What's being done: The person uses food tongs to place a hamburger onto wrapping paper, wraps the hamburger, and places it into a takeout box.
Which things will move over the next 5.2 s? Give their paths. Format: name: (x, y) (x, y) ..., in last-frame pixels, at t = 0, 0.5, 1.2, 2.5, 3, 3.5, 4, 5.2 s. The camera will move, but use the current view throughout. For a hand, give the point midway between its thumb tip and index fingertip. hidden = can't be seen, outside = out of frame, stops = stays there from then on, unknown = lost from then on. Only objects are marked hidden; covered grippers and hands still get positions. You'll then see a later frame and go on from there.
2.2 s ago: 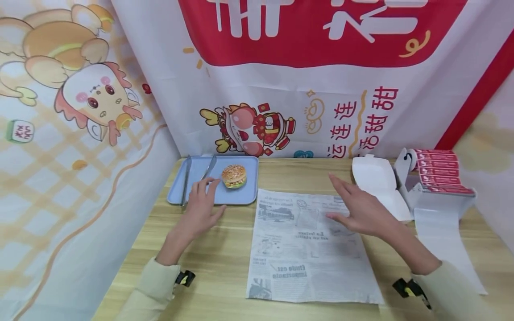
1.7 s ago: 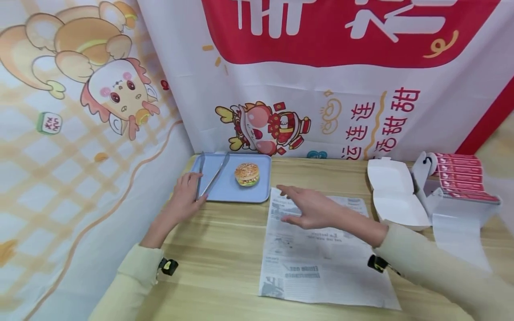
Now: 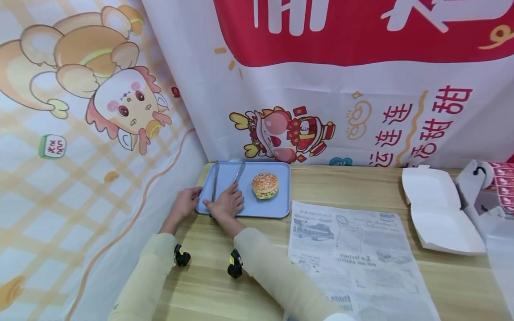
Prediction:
metal food tongs: (225, 184) (231, 182) (223, 170) (267, 183) (290, 184) (290, 182) (288, 185) (321, 185)
sesame bun hamburger: (265, 185) (265, 185) (265, 185) (265, 185) (265, 185) (265, 186) (264, 185) (290, 178)
right hand: (218, 190) (228, 187) (221, 181) (272, 186) (291, 185) (295, 183) (294, 185) (324, 188)

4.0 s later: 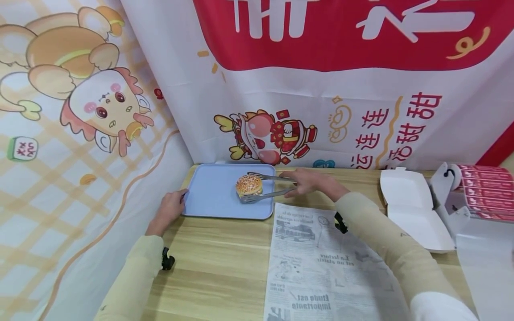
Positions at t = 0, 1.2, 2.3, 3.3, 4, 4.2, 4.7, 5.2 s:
metal food tongs: (271, 186) (302, 187) (337, 216) (367, 260) (368, 270) (369, 271) (375, 263) (354, 243)
sesame bun hamburger: (249, 187) (273, 181) (305, 205) (335, 244) (335, 253) (336, 254) (333, 259) (333, 259)
right hand: (278, 187) (306, 190) (342, 221) (377, 267) (374, 275) (375, 274) (382, 266) (364, 253)

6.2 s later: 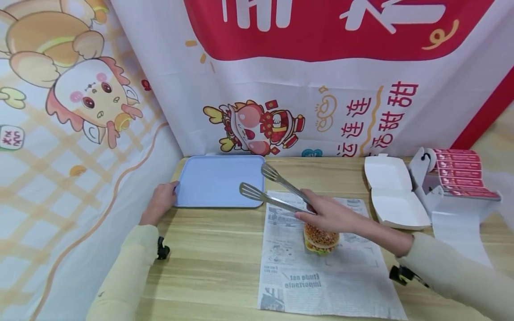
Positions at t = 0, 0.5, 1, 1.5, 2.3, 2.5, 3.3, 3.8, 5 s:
metal food tongs: (282, 193) (258, 175) (240, 166) (234, 170) (233, 175) (233, 175) (232, 185) stops
left hand: (173, 186) (172, 187) (173, 186) (173, 186) (172, 186) (172, 186) (181, 188) (206, 203) (268, 225)
right hand: (291, 203) (264, 185) (244, 178) (232, 179) (229, 182) (229, 183) (238, 165) (259, 167) (292, 194)

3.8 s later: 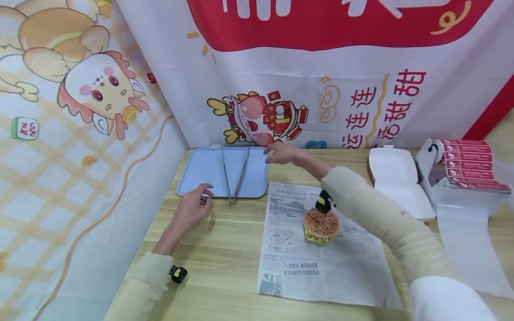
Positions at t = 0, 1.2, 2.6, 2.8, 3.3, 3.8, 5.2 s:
newspaper-print wrapping paper: (324, 246) (318, 237) (310, 236) (306, 237) (304, 238) (305, 238) (304, 234)
left hand: (209, 193) (268, 216) (265, 211) (266, 209) (275, 210) (297, 214) (300, 212)
right hand: (260, 159) (294, 185) (296, 189) (301, 186) (304, 185) (304, 183) (333, 232)

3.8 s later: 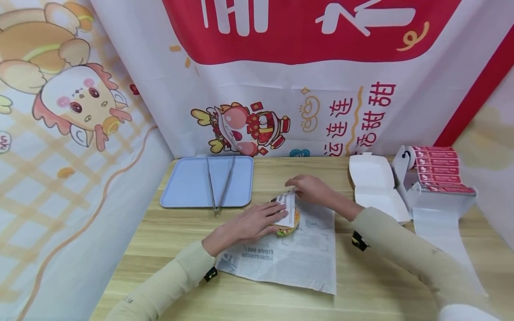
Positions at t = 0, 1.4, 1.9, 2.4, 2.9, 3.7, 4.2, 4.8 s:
newspaper-print wrapping paper: (288, 244) (286, 240) (279, 234) (278, 227) (278, 226) (283, 226) (287, 224) (287, 226)
left hand: (280, 221) (283, 219) (281, 219) (278, 210) (267, 201) (284, 213) stops
right hand: (287, 190) (315, 237) (301, 217) (289, 205) (290, 204) (294, 205) (321, 214) (300, 205)

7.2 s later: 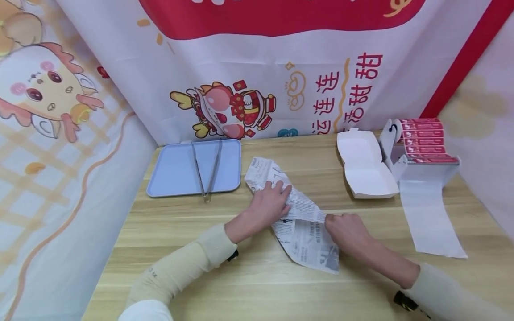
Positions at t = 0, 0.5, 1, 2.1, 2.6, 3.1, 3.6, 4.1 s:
newspaper-print wrapping paper: (296, 216) (297, 205) (296, 205) (287, 215) (288, 215) (290, 215) stops
left hand: (286, 196) (287, 192) (288, 191) (251, 182) (263, 184) (260, 171) (259, 178) (252, 170)
right hand: (330, 223) (302, 241) (314, 234) (276, 196) (274, 195) (271, 201) unknown

